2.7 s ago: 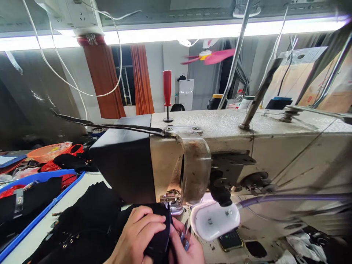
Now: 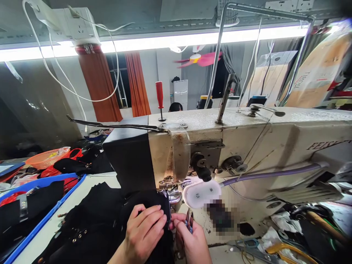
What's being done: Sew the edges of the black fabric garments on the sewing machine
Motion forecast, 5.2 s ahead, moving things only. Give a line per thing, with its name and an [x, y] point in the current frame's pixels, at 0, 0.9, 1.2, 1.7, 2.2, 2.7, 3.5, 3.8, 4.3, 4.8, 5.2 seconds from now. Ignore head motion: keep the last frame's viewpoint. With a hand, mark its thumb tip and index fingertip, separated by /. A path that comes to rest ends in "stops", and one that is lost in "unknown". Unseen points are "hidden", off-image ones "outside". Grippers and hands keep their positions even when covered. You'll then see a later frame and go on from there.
right hand: [172, 215]/[168, 219] [168, 214]/[167, 219] [167, 216]/[166, 220] [168, 216]/[167, 225] [171, 220]/[169, 226] [170, 218]/[169, 224] [168, 219]/[170, 221] [166, 218]/[169, 221] [167, 220]/[170, 223] [169, 219]/[170, 223] [169, 219]/[170, 223]

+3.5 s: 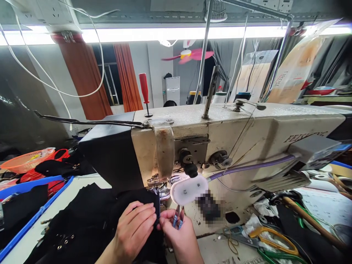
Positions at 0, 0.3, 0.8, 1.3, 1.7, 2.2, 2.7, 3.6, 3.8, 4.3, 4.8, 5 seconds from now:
small metal thread snips: [178, 218] [178, 218] [177, 217] [177, 217] [177, 217] [177, 218] [178, 219] [177, 218] [177, 218] [176, 214] [175, 209] [173, 204]
left hand: [151, 221]/[156, 218] [149, 221]/[156, 218] [150, 221]/[157, 218] [151, 222]/[157, 218] [151, 221]/[157, 218] [151, 222]/[157, 218] [151, 221]/[157, 217] [151, 221]/[157, 217] [152, 223]/[158, 219] [153, 223]/[157, 219] [154, 215]/[158, 212] [152, 210]/[157, 206]
right hand: [158, 216]/[160, 217] [157, 216]/[160, 218] [157, 217]/[161, 220] [159, 216]/[160, 220] [159, 216]/[160, 220] [159, 216]/[160, 220] [161, 213]/[159, 220] [158, 215]/[160, 219] [158, 213]/[159, 221] [157, 211]/[163, 221] [161, 209]/[163, 216] [159, 202]/[162, 209]

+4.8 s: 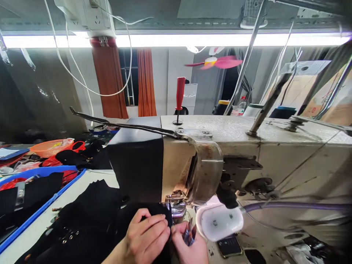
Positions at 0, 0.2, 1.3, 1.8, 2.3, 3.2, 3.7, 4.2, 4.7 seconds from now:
black fabric garment: [151, 224] [151, 228] [148, 230] [147, 231] [148, 230] [147, 225] [146, 229] [148, 240] [141, 244]
small metal thread snips: [189, 234] [187, 227] [201, 240] [184, 224] [187, 214] [201, 238] [210, 253] [198, 263] [167, 245]
left hand: [165, 236]/[169, 234] [163, 229]/[169, 226] [163, 219]/[168, 216] [164, 216]/[168, 215] [163, 216]/[167, 214] [163, 212]/[166, 211] [162, 212]/[165, 212] [158, 228]/[162, 231] [154, 245]/[154, 247]
right hand: [173, 229]/[174, 238] [171, 221]/[174, 230] [183, 223]/[184, 236] [188, 233]/[182, 220] [185, 222]/[178, 211] [202, 236]/[196, 230] [201, 241]/[197, 231] [193, 260]/[188, 248] [168, 250]/[166, 245]

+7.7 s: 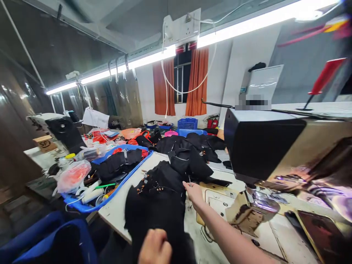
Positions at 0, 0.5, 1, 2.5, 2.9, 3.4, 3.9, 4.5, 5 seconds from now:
black fabric garment: [159, 213] [170, 219] [217, 217] [261, 244] [263, 246] [271, 252] [266, 238] [257, 220] [250, 215]
small metal thread snips: [189, 180] [187, 177] [225, 191] [309, 254] [313, 252] [310, 250] [298, 226] [304, 229] [297, 230]
right hand: [182, 181]/[183, 184] [183, 174]/[184, 175] [214, 177]/[209, 176] [274, 225]/[254, 212] [276, 227]/[260, 217] [275, 225]/[269, 228] [269, 206]/[264, 213] [278, 207]/[262, 205] [269, 208]/[262, 215]

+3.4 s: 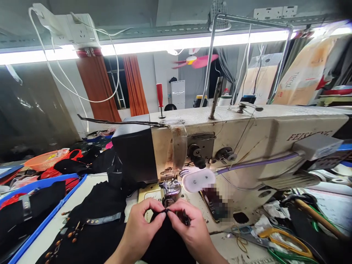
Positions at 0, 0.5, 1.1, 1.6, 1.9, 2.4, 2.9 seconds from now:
black fabric garment: [165, 241] [164, 229] [162, 213] [161, 210] [161, 210] [159, 211] [159, 223]
small metal thread snips: [185, 218] [181, 202] [186, 200] [185, 202] [184, 201] [183, 201] [188, 229]
left hand: [163, 213]/[162, 215] [163, 198]/[163, 204] [166, 191]/[167, 193] [164, 189]/[165, 191] [164, 189]/[164, 191] [165, 189]/[164, 192] [165, 210]/[169, 195]
right hand: [169, 211]/[167, 216] [165, 196]/[167, 202] [172, 193]/[168, 193] [170, 195]/[170, 201] unknown

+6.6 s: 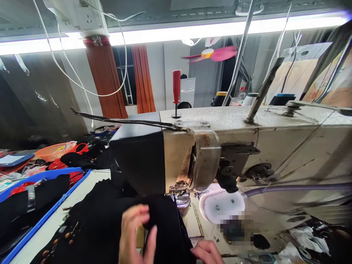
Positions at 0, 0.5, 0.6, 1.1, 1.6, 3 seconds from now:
black fabric garment: hidden [163, 249] [164, 250] [165, 249] [163, 249] [166, 243]
small metal thread snips: hidden hidden outside [213, 256] [196, 239] [188, 232]

